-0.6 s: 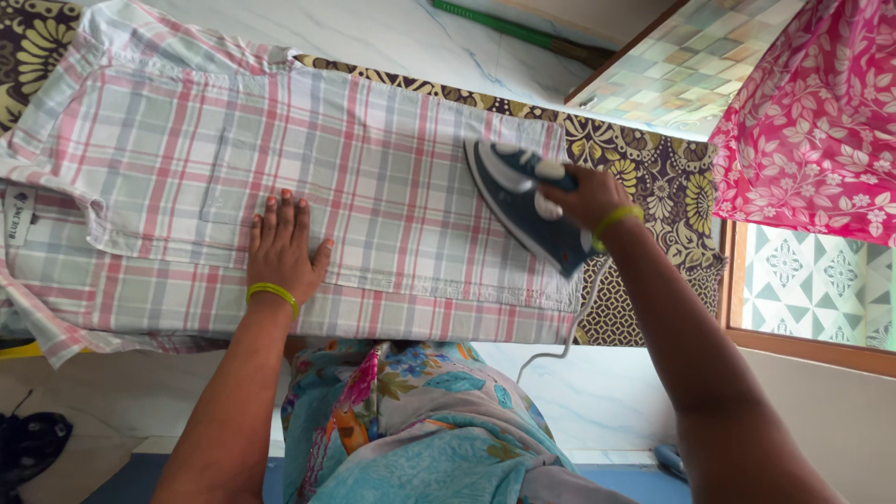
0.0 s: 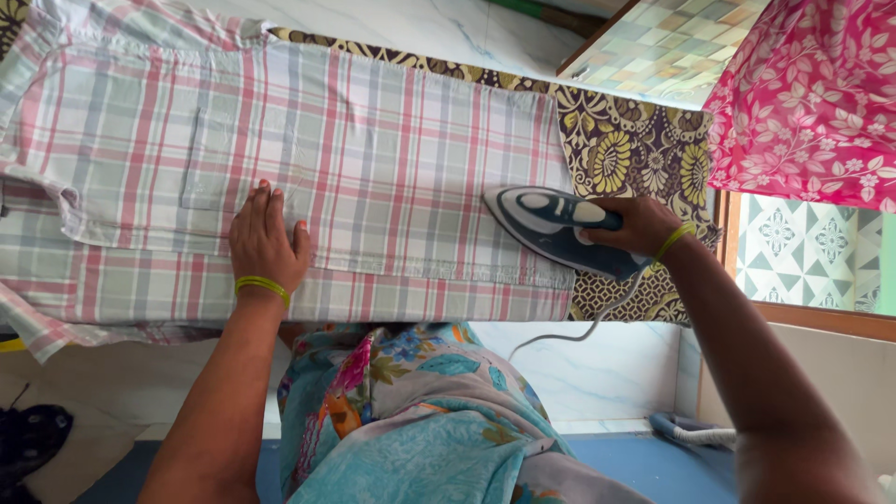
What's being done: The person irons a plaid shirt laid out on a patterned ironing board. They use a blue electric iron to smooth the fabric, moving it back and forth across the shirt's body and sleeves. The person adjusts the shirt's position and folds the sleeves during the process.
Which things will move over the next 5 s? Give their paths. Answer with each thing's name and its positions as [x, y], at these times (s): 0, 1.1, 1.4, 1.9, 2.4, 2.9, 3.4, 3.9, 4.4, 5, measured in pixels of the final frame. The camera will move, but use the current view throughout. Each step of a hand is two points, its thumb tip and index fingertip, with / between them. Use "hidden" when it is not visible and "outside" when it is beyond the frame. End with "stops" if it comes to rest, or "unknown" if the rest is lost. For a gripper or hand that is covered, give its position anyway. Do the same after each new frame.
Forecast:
blue and white electric iron: [567, 230] [458, 226] [472, 217] [567, 185] [596, 242] [605, 250] [603, 264] [513, 282] [289, 254] [272, 272]
left hand: [298, 226]/[276, 193] [286, 223]/[271, 197] [283, 224]/[270, 200] [284, 227]/[270, 202] [288, 227]/[272, 204] [287, 224]/[273, 203] [293, 222]/[280, 199] [185, 243]/[149, 216] [134, 259]/[111, 230] [100, 256]/[88, 240]
right hand: [579, 240]/[579, 208] [474, 242]/[468, 209] [482, 227]/[487, 196] [577, 168]/[594, 164] [613, 244]/[619, 233] [628, 256]/[636, 233] [626, 277]/[636, 252] [535, 299]/[539, 266] [298, 266]/[308, 229] [277, 278]/[296, 245]

